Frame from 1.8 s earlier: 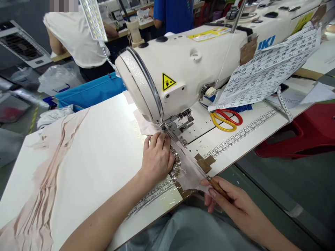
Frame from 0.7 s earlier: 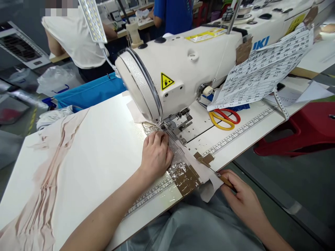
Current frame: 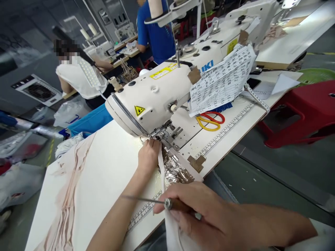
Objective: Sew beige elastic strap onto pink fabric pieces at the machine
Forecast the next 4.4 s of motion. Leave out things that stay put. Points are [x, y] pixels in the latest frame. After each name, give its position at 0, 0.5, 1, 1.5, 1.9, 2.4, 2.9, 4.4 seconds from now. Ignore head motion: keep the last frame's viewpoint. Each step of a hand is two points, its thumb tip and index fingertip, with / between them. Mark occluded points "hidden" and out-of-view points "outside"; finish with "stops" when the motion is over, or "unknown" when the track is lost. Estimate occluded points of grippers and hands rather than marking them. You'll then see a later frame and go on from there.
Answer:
wooden-handled awl: [172, 204] [177, 151] [173, 150] [171, 150] hidden hidden hidden [230, 193]
pink fabric piece: [164, 185] [174, 161] [172, 162] [172, 162] [174, 162] [171, 158] [171, 159] [191, 172]
left hand: [164, 142]/[167, 144] [166, 141]/[165, 143] [166, 141]/[165, 143] [166, 142]/[165, 142] [165, 141]/[164, 143] [162, 143]/[163, 143] [163, 142]/[163, 142] [170, 154]/[174, 144]
right hand: [185, 211]/[167, 210] [187, 153]/[183, 147] [183, 153]/[178, 147] [183, 153]/[177, 146] [182, 154]/[177, 146] [182, 154]/[177, 147] [183, 154]/[177, 147] [226, 191]/[221, 190]

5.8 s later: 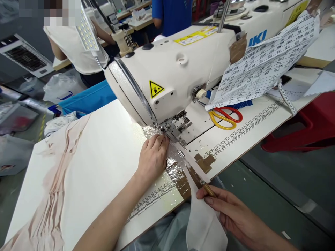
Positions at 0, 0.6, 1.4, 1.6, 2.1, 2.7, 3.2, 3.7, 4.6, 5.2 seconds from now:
wooden-handled awl: [205, 187] [210, 170] [200, 162] [199, 161] [192, 156] [189, 162] [185, 167] hidden hidden hidden
pink fabric piece: [199, 195] [195, 177] [189, 174] [187, 173] [183, 172] [175, 171] [170, 164] [170, 158] [170, 158] [169, 155]
left hand: [171, 147]/[178, 137] [172, 146]/[177, 136] [169, 144]/[177, 136] [171, 144]/[178, 139] [172, 146]/[178, 140] [172, 145]/[174, 134] [171, 133]/[171, 136] [169, 136]/[170, 137] stops
right hand: [214, 189]/[206, 196] [214, 169]/[207, 168] [206, 161]/[199, 159] [204, 160]/[198, 158] [199, 155]/[192, 153] [194, 161]/[187, 156] [190, 169]/[184, 161] [189, 148]/[184, 142] stops

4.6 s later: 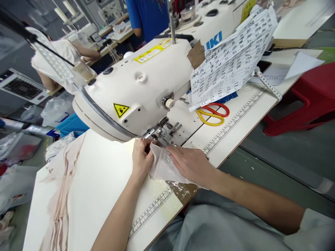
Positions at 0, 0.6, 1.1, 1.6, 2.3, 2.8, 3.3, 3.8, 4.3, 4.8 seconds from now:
wooden-handled awl: hidden hidden hidden hidden hidden hidden [179, 161] [194, 179] [191, 176] [187, 169]
pink fabric piece: [165, 166] [163, 164] [162, 163] [162, 163] [163, 164] [162, 163] [168, 173] [177, 180] [179, 178] [179, 177]
left hand: [161, 142]/[162, 142] [159, 144]/[161, 143] [159, 144]/[161, 142] [160, 144]/[160, 142] [162, 143]/[162, 142] [160, 144]/[160, 143] [159, 150]/[169, 144] [171, 155]/[173, 144] [170, 155]/[170, 143] [172, 157]/[171, 143]
right hand: [180, 154]/[175, 147] [181, 155]/[176, 149] [181, 155]/[177, 150] [181, 155]/[176, 151] [180, 154]/[176, 149] [181, 154]/[176, 151] [193, 164]/[186, 159] [211, 177]/[199, 173] [208, 174]/[196, 169] [203, 169]/[193, 163]

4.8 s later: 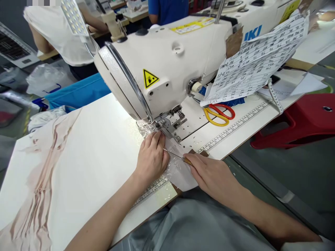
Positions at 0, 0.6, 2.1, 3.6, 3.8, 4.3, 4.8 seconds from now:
wooden-handled awl: [186, 160] [183, 160] [198, 154] [203, 157] [189, 162] [169, 148] hidden
pink fabric piece: [177, 166] [177, 164] [168, 144] [152, 135] [142, 129] [141, 128] [139, 124]
left hand: [173, 146]/[173, 133] [177, 152]/[178, 137] [180, 150]/[177, 138] [177, 147]/[174, 135] [173, 144]/[171, 132] [168, 143]/[171, 132] [165, 141]/[168, 131]
right hand: [202, 162]/[193, 155] [198, 160]/[189, 156] [204, 153]/[198, 150] [205, 154]/[199, 147] [190, 157]/[182, 153] [178, 151]/[173, 148] [178, 150]/[173, 144]

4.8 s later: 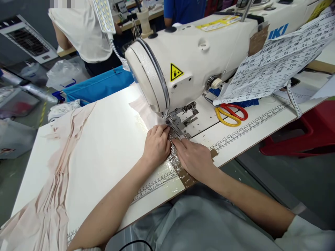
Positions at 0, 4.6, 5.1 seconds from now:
wooden-handled awl: hidden [267, 215] [247, 198]
pink fabric piece: [151, 119] [133, 99] [133, 99]
left hand: [175, 136]/[179, 127] [188, 145]/[185, 133] [190, 145]/[186, 134]
right hand: [188, 146]/[182, 140] [268, 211]/[250, 203] [244, 197]/[230, 191]

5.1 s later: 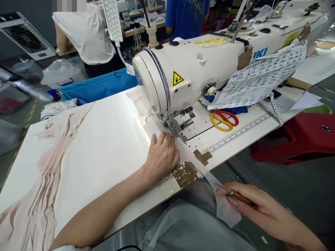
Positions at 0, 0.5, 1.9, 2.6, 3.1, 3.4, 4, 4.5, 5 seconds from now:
wooden-handled awl: [239, 197] [220, 179] [214, 180] [222, 182] [225, 187] [193, 192] hidden hidden hidden
pink fabric piece: [191, 159] [184, 150] [186, 159] [189, 157] [190, 158] [178, 168] [176, 147] stops
left hand: [186, 147]/[183, 137] [185, 145]/[182, 136] [174, 137]/[176, 129] [181, 144]/[182, 134] [177, 140]/[179, 132] [170, 131]/[174, 133] [172, 129]/[173, 131] [173, 128]/[172, 131] [172, 129]/[172, 128]
right hand: [236, 196]/[224, 191] [220, 180]/[210, 178] [215, 178]/[207, 178] [220, 178]/[211, 175] [222, 185]/[211, 176] [207, 193]/[183, 186] [191, 143]/[186, 138] [189, 143]/[184, 138] [188, 142]/[183, 136]

